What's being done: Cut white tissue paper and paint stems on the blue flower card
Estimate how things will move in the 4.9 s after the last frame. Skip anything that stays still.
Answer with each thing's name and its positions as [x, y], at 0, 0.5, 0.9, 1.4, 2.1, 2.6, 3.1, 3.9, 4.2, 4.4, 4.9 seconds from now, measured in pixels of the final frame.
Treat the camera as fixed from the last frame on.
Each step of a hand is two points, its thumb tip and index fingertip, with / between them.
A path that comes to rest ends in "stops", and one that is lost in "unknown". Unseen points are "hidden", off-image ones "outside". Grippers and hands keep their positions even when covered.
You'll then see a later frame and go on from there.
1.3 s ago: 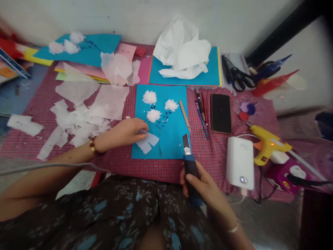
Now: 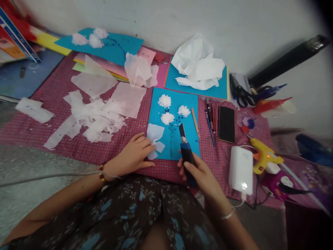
blue and black utility knife: [186, 151] [184, 147] [193, 142] [175, 131] [177, 142] [192, 145] [185, 154] [182, 160] [181, 160] [182, 160] [194, 156]
white tissue paper strip: [155, 140] [156, 138] [153, 149] [153, 155] [159, 150] [160, 147] [159, 144] [159, 145] [159, 144] [161, 145] [165, 142]
left hand: [165, 161]/[166, 150] [177, 154]/[172, 147] [160, 148]/[158, 149] [160, 154]/[159, 154] [163, 161]/[165, 154] [164, 145]/[158, 149] [162, 142]/[156, 147] [162, 141]/[156, 146] [162, 142]/[157, 146] [168, 146]/[163, 144] [170, 144]/[165, 148]
right hand: [194, 161]/[190, 157] [187, 159]/[189, 153] [192, 157]/[195, 151] [175, 148]/[178, 141] [183, 153]/[184, 150] [195, 155]/[197, 149] [198, 165]/[197, 155] [198, 170]/[198, 161] [198, 170]/[197, 161] [198, 170]/[198, 162] [209, 166]/[209, 157]

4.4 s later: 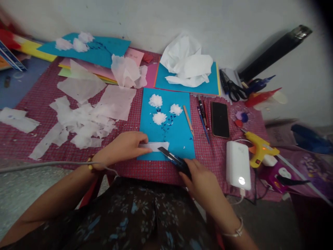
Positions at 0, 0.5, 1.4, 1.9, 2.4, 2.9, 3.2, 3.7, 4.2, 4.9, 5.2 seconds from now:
blue and black utility knife: [176, 161] [189, 155] [182, 156] [176, 155] [177, 156] [177, 155] [177, 155] [177, 155] [178, 163] [178, 158] [176, 157]
white tissue paper strip: [153, 147] [157, 144] [152, 152] [153, 152] [158, 150] [159, 149] [159, 149] [158, 151] [157, 151] stops
left hand: [160, 148]/[156, 146] [162, 145]/[158, 149] [156, 152]/[155, 156] [162, 156]/[156, 155] [166, 147]/[160, 149] [168, 145]/[162, 147] [168, 145]/[163, 145] [165, 145]/[174, 150] [164, 144]/[176, 146] [167, 143]/[168, 145] [170, 145]/[169, 145]
right hand: [194, 170]/[193, 161] [204, 165]/[204, 155] [201, 161]/[199, 151] [195, 160]/[192, 150] [196, 160]/[191, 151] [196, 160]/[190, 151] [196, 160]/[190, 151] [196, 161]/[191, 152] [198, 170]/[194, 160] [196, 165]/[194, 155] [193, 162]/[190, 152]

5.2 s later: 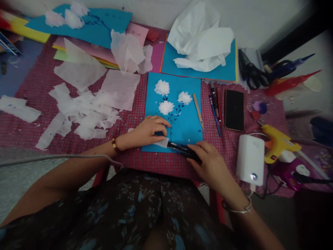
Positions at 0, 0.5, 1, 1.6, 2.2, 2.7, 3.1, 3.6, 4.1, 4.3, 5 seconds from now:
blue and black utility knife: [182, 149] [184, 150] [181, 151] [181, 152] [183, 158] [186, 152] [192, 152] [193, 151] [192, 149] stops
left hand: [176, 137]/[175, 137] [168, 134]/[166, 136] [164, 136]/[162, 137] [174, 139]/[164, 134] [174, 138]/[163, 133] [163, 140]/[159, 143] [173, 147]/[169, 138] [175, 137]/[168, 137] [174, 135]/[184, 137] [174, 136]/[182, 139] [171, 137]/[184, 139]
right hand: [200, 155]/[197, 145] [200, 156]/[198, 145] [196, 154]/[193, 144] [195, 156]/[192, 145] [197, 163]/[196, 155] [201, 157]/[199, 149] [209, 157]/[207, 150] [208, 156]/[206, 148] [209, 153]/[206, 144] [208, 153]/[206, 144] [209, 150]/[207, 142]

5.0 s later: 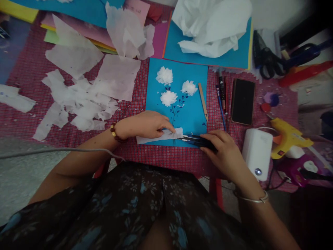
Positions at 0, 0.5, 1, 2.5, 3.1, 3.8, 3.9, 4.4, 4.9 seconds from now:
blue and black utility knife: [197, 141] [193, 138] [193, 146] [189, 147] [191, 145] [186, 143] [185, 143] [185, 148] [185, 146]
left hand: [173, 129]/[185, 132] [172, 129]/[186, 132] [170, 130]/[186, 132] [167, 130]/[183, 126] [164, 135]/[178, 135] [163, 131]/[179, 134] [164, 132]/[179, 134] [162, 132]/[179, 132] [162, 128]/[178, 135]
right hand: [212, 144]/[210, 135] [207, 141]/[203, 132] [207, 149]/[205, 141] [205, 150]/[203, 142] [205, 148]/[204, 139] [198, 144]/[196, 135] [198, 142]/[195, 134] [201, 151]/[199, 143] [200, 149]/[197, 140]

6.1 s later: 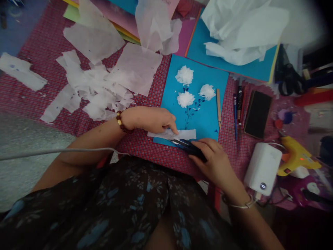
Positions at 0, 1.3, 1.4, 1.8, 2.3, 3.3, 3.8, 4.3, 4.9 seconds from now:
blue and black utility knife: [188, 147] [187, 145] [187, 145] [184, 144] [185, 153] [204, 146] [211, 133] [217, 137] [213, 135]
white tissue paper strip: [171, 135] [172, 135] [172, 135] [172, 135] [172, 137] [171, 135] [174, 136] [157, 144] [157, 144]
white tissue paper strip: hidden hidden hidden hidden hidden hidden [176, 138] [18, 81] [21, 101]
left hand: [175, 125]/[189, 135] [165, 127]/[184, 132] [165, 127]/[184, 132] [165, 128]/[184, 133] [164, 127]/[184, 132] [164, 127]/[184, 129] [172, 134]/[169, 136] [37, 74]/[60, 79] [105, 108]/[107, 102]
right hand: [202, 153]/[201, 143] [202, 149]/[201, 140] [200, 148]/[200, 140] [197, 147]/[196, 138] [199, 156]/[199, 147] [214, 156]/[219, 146] [222, 145]/[229, 138] stops

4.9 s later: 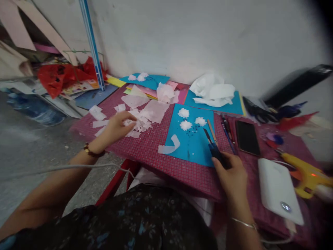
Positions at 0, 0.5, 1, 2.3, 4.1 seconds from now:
blue and black utility knife: [215, 151] [212, 151] [212, 150] [212, 147] [230, 144]
white tissue paper strip: [171, 148] [170, 136] [99, 108] [114, 101] [114, 101]
wide white tissue paper sheet: [165, 94] [165, 94] [165, 94] [170, 67] [193, 124]
left hand: [145, 122]/[146, 121] [176, 128]/[179, 129] [112, 103]/[110, 100] [187, 60]/[184, 60] unknown
right hand: [225, 158]/[231, 154] [226, 157]/[229, 153] [225, 157]/[226, 153] [228, 156]/[228, 151] [212, 125]/[212, 124]

